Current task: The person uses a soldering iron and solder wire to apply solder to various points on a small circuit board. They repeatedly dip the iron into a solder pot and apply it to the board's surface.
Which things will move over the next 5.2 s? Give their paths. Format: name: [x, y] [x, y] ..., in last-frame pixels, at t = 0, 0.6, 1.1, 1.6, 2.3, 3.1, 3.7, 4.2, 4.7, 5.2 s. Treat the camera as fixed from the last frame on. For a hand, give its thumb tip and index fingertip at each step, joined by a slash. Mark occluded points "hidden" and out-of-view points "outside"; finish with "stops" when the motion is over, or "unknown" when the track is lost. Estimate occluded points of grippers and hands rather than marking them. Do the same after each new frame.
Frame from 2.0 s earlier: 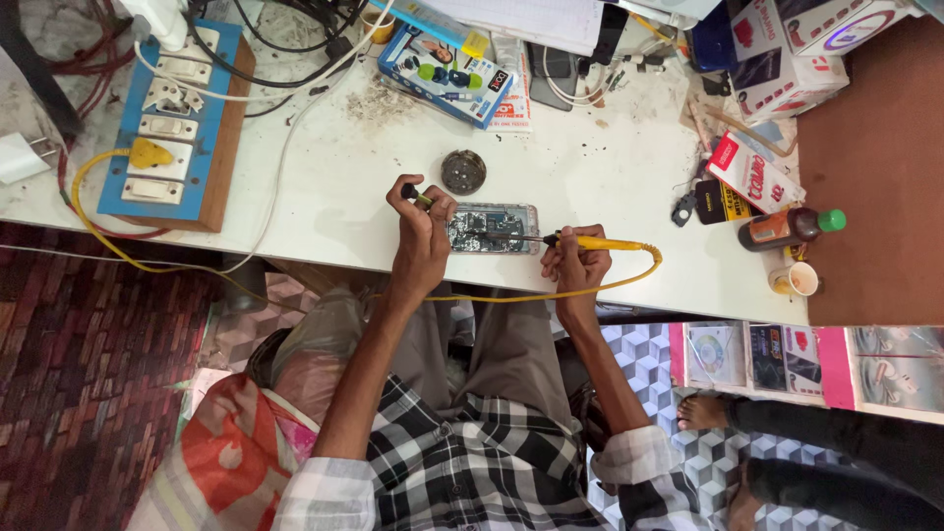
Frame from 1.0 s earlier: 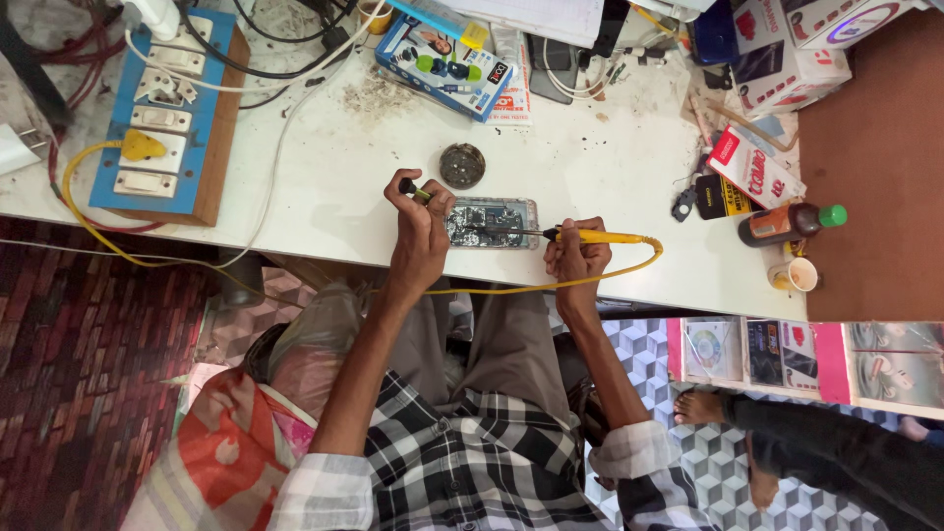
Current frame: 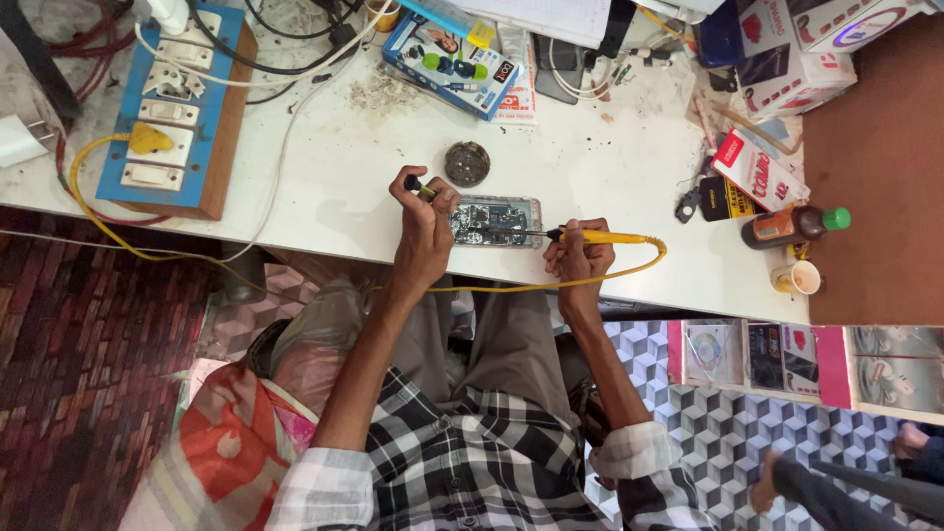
yellow soldering iron: [584, 236] [589, 234] [602, 234] [596, 239] [616, 244] [615, 239] [610, 239] [612, 239] [624, 236] [635, 243]
right hand: [576, 219]/[572, 232] [579, 219]/[574, 232] [599, 220]/[591, 230] [594, 224]/[589, 234] [615, 226]/[607, 237] [614, 221]/[609, 233] [607, 221]/[607, 232] [606, 223]/[604, 233] [624, 216]/[615, 228] [636, 223]/[632, 246]

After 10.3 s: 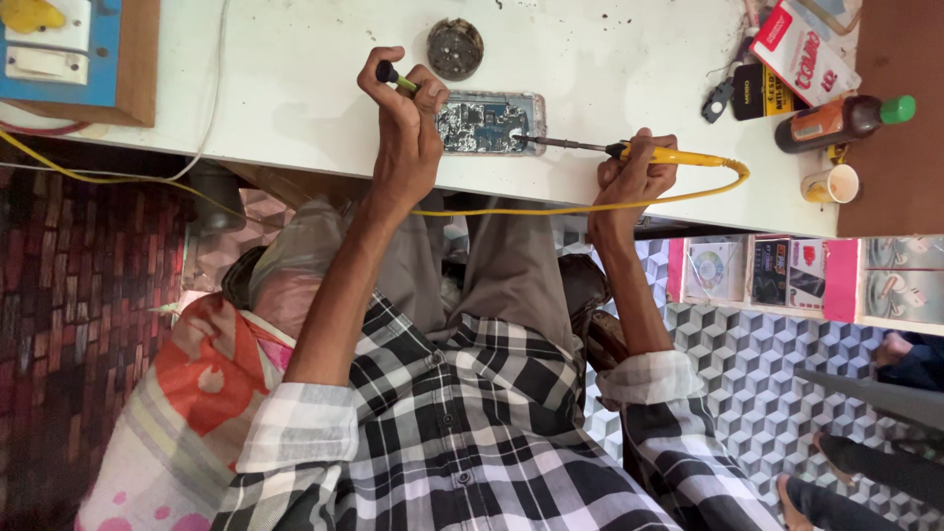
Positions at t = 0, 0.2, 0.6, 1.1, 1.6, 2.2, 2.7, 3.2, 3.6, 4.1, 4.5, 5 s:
yellow soldering iron: [640, 152] [654, 146] [613, 148] [607, 149] [612, 156] [609, 155] [606, 153] [609, 157] [616, 142] [607, 149] stops
green and black screwdriver: [407, 86] [402, 83] [411, 76] [407, 74] [402, 81] [401, 79] [401, 80] [413, 61] [411, 71] stops
left hand: [428, 89]/[406, 56] [427, 85]/[405, 54] [433, 81]/[417, 46] [426, 81]/[411, 42] [429, 85]/[409, 55] [430, 79]/[407, 53] [429, 80]/[408, 50] [436, 63]/[417, 22] [433, 71]/[412, 30] [433, 72]/[410, 37] stops
right hand: [648, 130]/[642, 158] [663, 123]/[647, 141] [622, 126]/[607, 142] [606, 124]/[597, 146] [612, 130]/[604, 156] [608, 132]/[598, 155] [605, 133]/[593, 154] [608, 133]/[599, 155] [611, 116]/[601, 145] [605, 125]/[594, 148] stops

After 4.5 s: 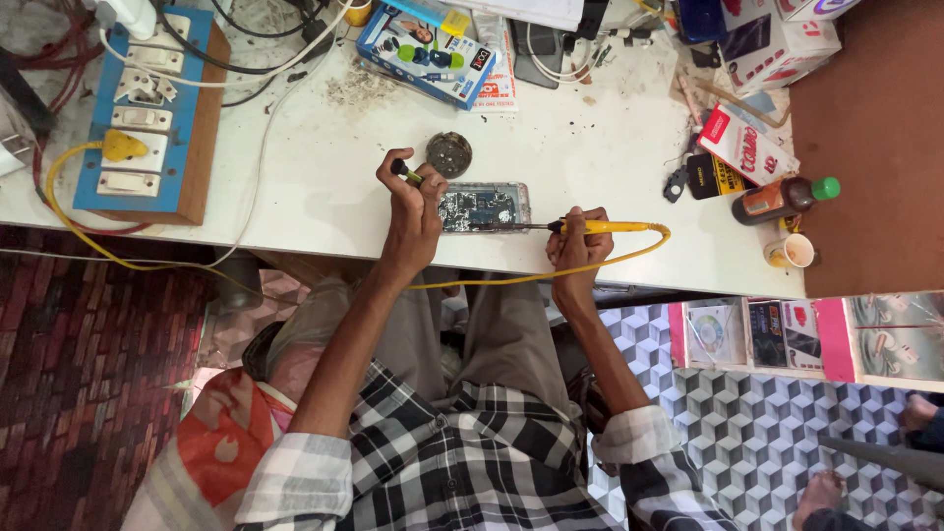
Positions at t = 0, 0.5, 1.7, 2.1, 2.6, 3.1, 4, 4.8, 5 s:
green and black screwdriver: [413, 177] [414, 179] [415, 182] [413, 180] [413, 178] [415, 180] hidden [417, 246] [403, 191]
left hand: [433, 177]/[415, 154] [434, 180]/[416, 154] [433, 182]/[415, 156] [433, 179]/[414, 154] [434, 179]/[414, 154] [433, 181]/[415, 156] [457, 284]/[453, 266] [429, 229]/[460, 231] [400, 178]/[424, 182]

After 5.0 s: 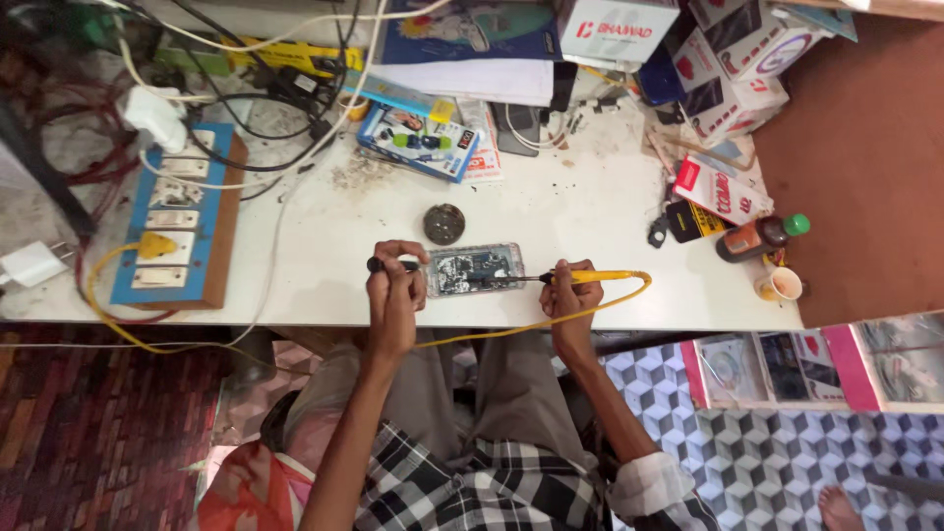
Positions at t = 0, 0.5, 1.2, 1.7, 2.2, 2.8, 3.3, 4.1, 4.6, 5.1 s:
green and black screwdriver: [394, 265] [418, 256] [401, 257] stops
left hand: [390, 255]/[413, 256] [433, 251]/[430, 238] [416, 251]/[405, 233] [416, 254]/[406, 238] [417, 258]/[409, 246] [418, 254]/[408, 248] [422, 258]/[413, 252] stops
right hand: [564, 262]/[562, 278] [562, 261]/[561, 277] [558, 262]/[558, 281] [562, 261]/[560, 279] [563, 259]/[560, 278] [581, 253]/[573, 270] [567, 260]/[562, 273] stops

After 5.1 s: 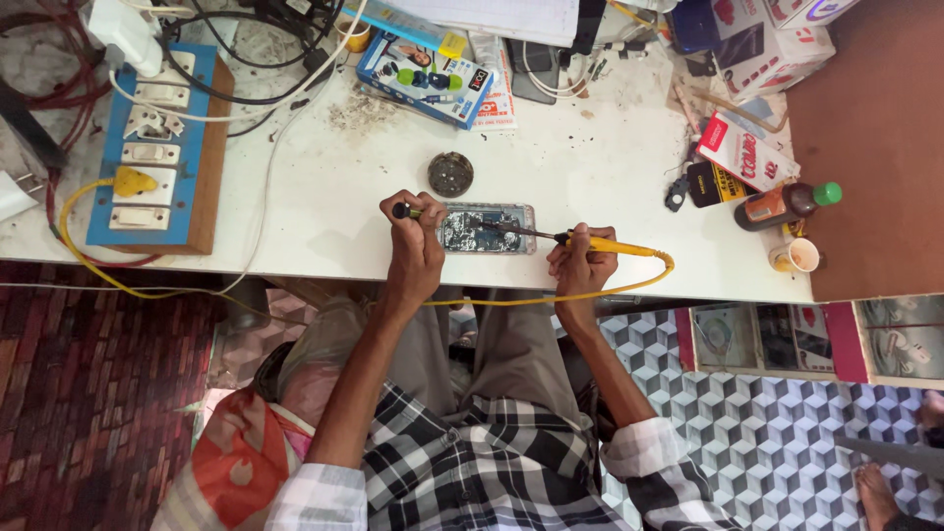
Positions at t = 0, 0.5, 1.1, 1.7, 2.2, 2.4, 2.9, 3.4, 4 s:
yellow soldering iron: [587, 242] [587, 240] [586, 242] [584, 246] [585, 244] [585, 244] [583, 237] [564, 228] [568, 230]
left hand: [432, 207]/[420, 207] [432, 213]/[423, 207] [435, 209]/[426, 209] [435, 204]/[431, 194] [438, 210]/[429, 202] [431, 207]/[427, 201] [436, 206]/[409, 169] [434, 200]/[424, 173] [438, 203]/[425, 189]
right hand: [584, 223]/[579, 239] [584, 224]/[579, 238] [580, 224]/[579, 240] [577, 228]/[580, 242] [576, 227]/[579, 240] [576, 229]/[578, 241] [573, 220]/[574, 236] [539, 214]/[555, 229] [554, 212]/[556, 227]

